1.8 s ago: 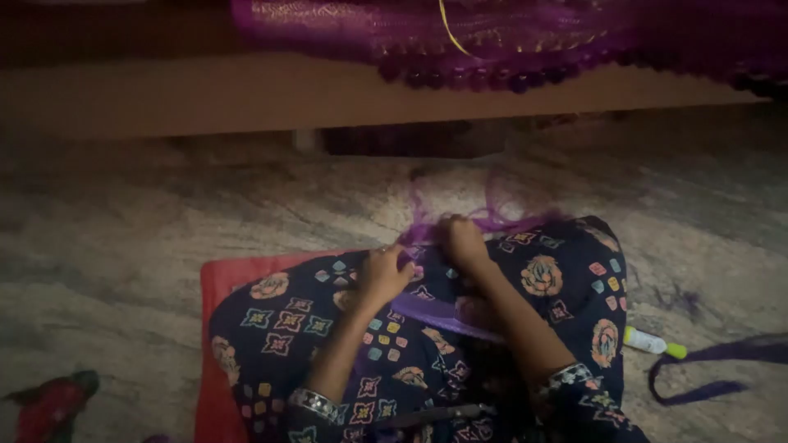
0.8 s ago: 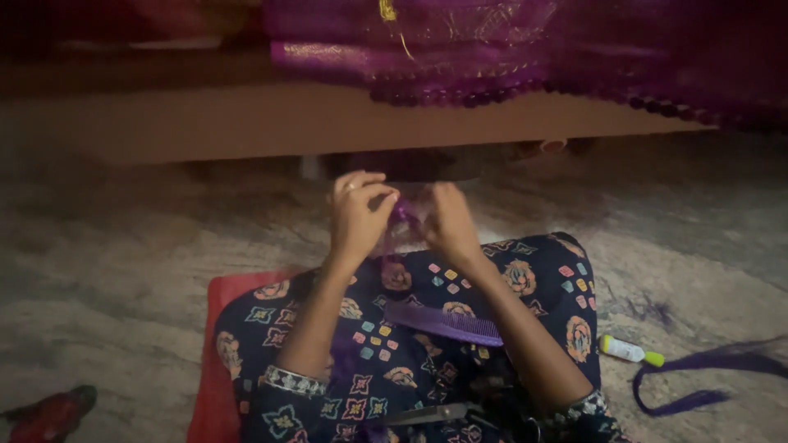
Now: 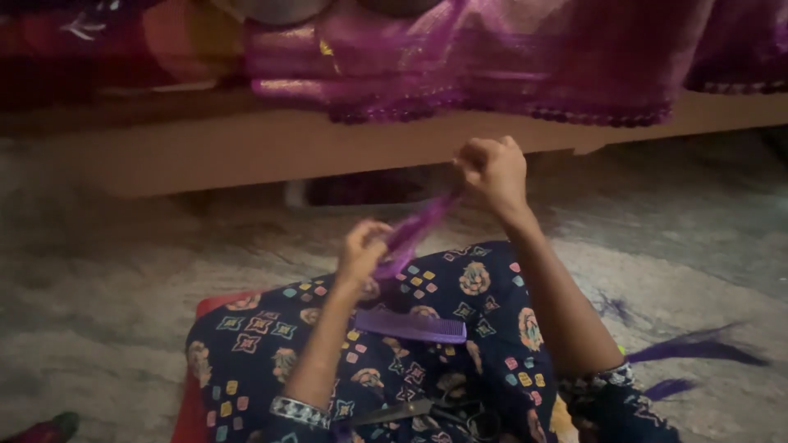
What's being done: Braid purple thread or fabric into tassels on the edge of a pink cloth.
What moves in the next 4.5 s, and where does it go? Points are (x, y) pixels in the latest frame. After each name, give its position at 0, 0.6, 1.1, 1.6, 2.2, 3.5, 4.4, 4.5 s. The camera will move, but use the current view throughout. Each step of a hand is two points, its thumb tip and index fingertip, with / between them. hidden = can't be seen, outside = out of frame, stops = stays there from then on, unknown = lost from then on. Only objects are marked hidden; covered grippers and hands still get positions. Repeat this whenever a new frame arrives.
magenta thread bundle: (415, 231) (445, 251) (485, 208) (584, 228) (502, 279) (490, 289) (490, 282) (489, 281)
purple plastic comb: (411, 326) (411, 326) (395, 335) (372, 341) (611, 306) (542, 238) (480, 247) (491, 251)
left hand: (385, 244)/(381, 230) (431, 233)/(439, 191) (515, 163)/(525, 151) (527, 243)/(539, 240) (474, 284)/(484, 295) (449, 299)/(457, 306) stops
right hand: (459, 158)/(465, 159) (464, 168)/(463, 166) (410, 342)/(405, 323) (396, 366)/(394, 340) (569, 342)/(558, 342) (534, 287)/(535, 286) (527, 295)/(536, 277) (546, 280)/(553, 273)

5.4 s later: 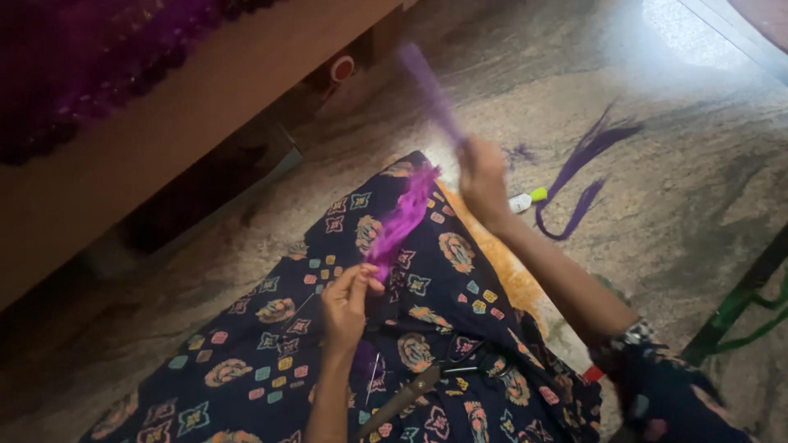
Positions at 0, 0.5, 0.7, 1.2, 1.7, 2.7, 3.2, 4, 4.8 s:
magenta thread bundle: (403, 219) (405, 214) (404, 213) (408, 221) (402, 225) (391, 223) (388, 219) (384, 226) (381, 225)
purple plastic comb: (433, 98) (440, 79) (397, 136) (407, 134) (397, 145) (449, 117) (391, 256) (432, 179) (430, 184)
left hand: (365, 272)/(379, 270) (361, 268)/(374, 265) (357, 269)/(371, 269) (362, 278)/(374, 272) (353, 283)/(366, 280) (349, 283)/(361, 278) (346, 279)/(359, 275) (344, 278)/(356, 276) (335, 282)/(346, 274)
right hand: (459, 150)/(463, 147) (449, 148)/(445, 145) (436, 190)/(415, 179) (436, 189)/(431, 176) (448, 177)/(442, 166) (473, 167)/(474, 162) (452, 257)/(459, 257) (489, 210)/(479, 207) (484, 212)/(476, 208)

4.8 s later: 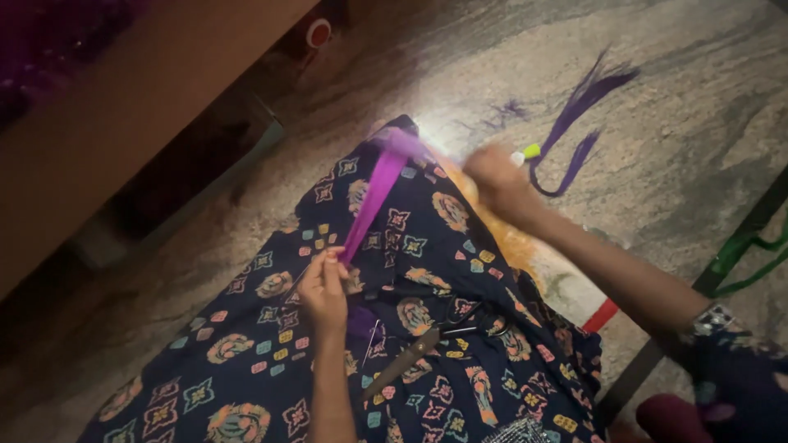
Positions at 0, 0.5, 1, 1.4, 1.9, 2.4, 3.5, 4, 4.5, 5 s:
magenta thread bundle: (374, 197) (376, 198) (375, 196) (366, 216) (364, 216) (377, 193) (374, 196) (361, 194) (242, 228) (232, 207)
purple plastic comb: (421, 150) (411, 178) (429, 306) (387, 326) stops
pink cloth with gold border: (49, 44) (49, 44) (49, 44) (49, 44) (49, 44) (49, 44) (49, 44) (49, 44) (49, 44) outside
left hand: (332, 256)/(343, 248) (331, 258)/(338, 244) (324, 255)/(328, 238) (329, 256)/(333, 238) (329, 258)/(333, 238) (327, 256)/(332, 238) (323, 258)/(329, 240) (277, 239)/(273, 227) (86, 155)/(99, 152) (129, 149)/(140, 150)
right hand: (478, 176)/(470, 172) (476, 194)/(468, 192) (459, 252)/(455, 247) (376, 221)/(353, 218) (375, 198)/(365, 187) (437, 128)/(426, 123) (397, 307)/(398, 284) (277, 233)/(278, 223) (205, 182)/(197, 175) (181, 160)/(181, 162)

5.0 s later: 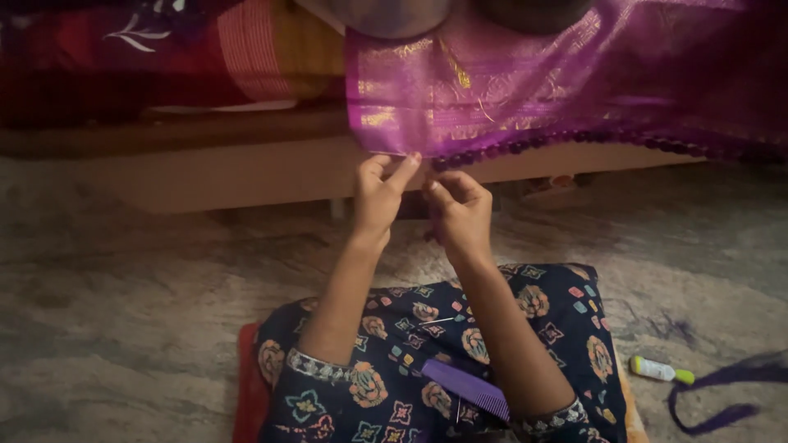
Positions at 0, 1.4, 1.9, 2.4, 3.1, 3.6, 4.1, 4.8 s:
magenta thread bundle: (431, 229) (432, 224) (440, 231) (436, 232) (425, 230) (437, 222) (438, 238) (449, 221)
pink cloth with gold border: (542, 84) (554, 98) (560, 87) (560, 89) (573, 92) (569, 88) (595, 84) (590, 86)
left hand: (416, 158)/(417, 161) (409, 159)/(413, 168) (421, 158)/(413, 170) (423, 159)/(421, 168) (416, 141)/(437, 161) (419, 140)/(441, 163) (459, 168)/(468, 156) (456, 148)/(463, 146)
right hand: (431, 181)/(428, 182) (429, 172)/(424, 174) (438, 186)/(435, 181) (438, 184)/(434, 180) (437, 166)/(435, 152) (435, 167)/(430, 170) (469, 154)/(465, 148) (469, 135)/(462, 129)

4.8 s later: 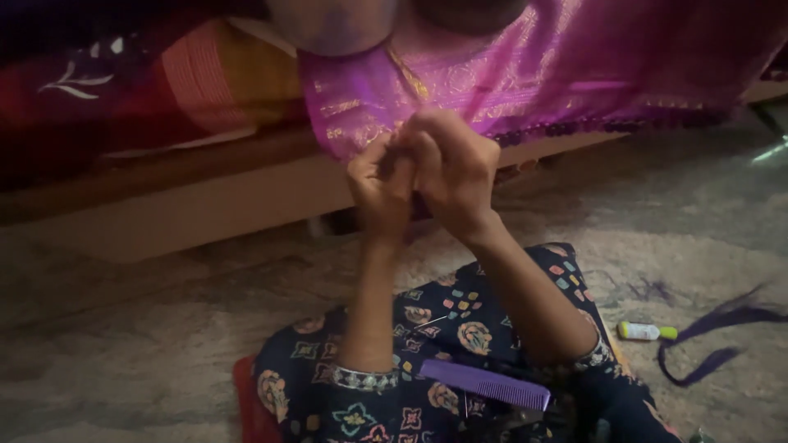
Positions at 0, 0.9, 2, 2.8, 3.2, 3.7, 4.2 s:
magenta thread bundle: (414, 212) (410, 223) (401, 201) (400, 202) (408, 166) (417, 193) (418, 200)
pink cloth with gold border: (517, 74) (502, 75) (494, 68) (505, 61) (506, 64) (512, 62) (519, 67)
left hand: (411, 144)/(417, 142) (391, 171)/(407, 157) (392, 173)/(402, 145) (393, 164)/(397, 158) (400, 141)/(404, 121) (406, 140)/(410, 127) (409, 144)/(409, 137)
right hand: (418, 130)/(410, 125) (414, 123)/(409, 122) (406, 135)/(387, 129) (406, 134)/(390, 128) (409, 120)/(396, 123) (417, 113)/(411, 118) (428, 98)/(421, 101)

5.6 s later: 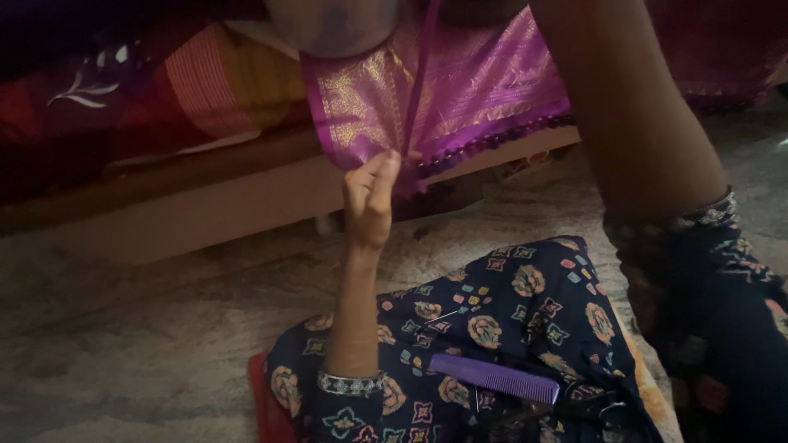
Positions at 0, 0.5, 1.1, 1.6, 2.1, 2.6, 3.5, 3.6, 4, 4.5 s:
magenta thread bundle: (417, 89) (423, 87) (434, 209) (404, 227) (449, 354) (400, 221) (398, 213) (397, 215) (392, 216) (403, 219)
pink cloth with gold border: (499, 80) (503, 84) (494, 75) (483, 74) (477, 74) (472, 76) (479, 71) (481, 68) (488, 69) (487, 66)
left hand: (389, 156)/(416, 162) (405, 167)/(419, 161) (384, 161)/(373, 169) (375, 176)/(374, 139) (356, 160)/(337, 153) (369, 168)/(339, 169) (376, 163)/(345, 163) (377, 160)/(346, 162) (369, 142)/(382, 147) (368, 137)/(376, 132)

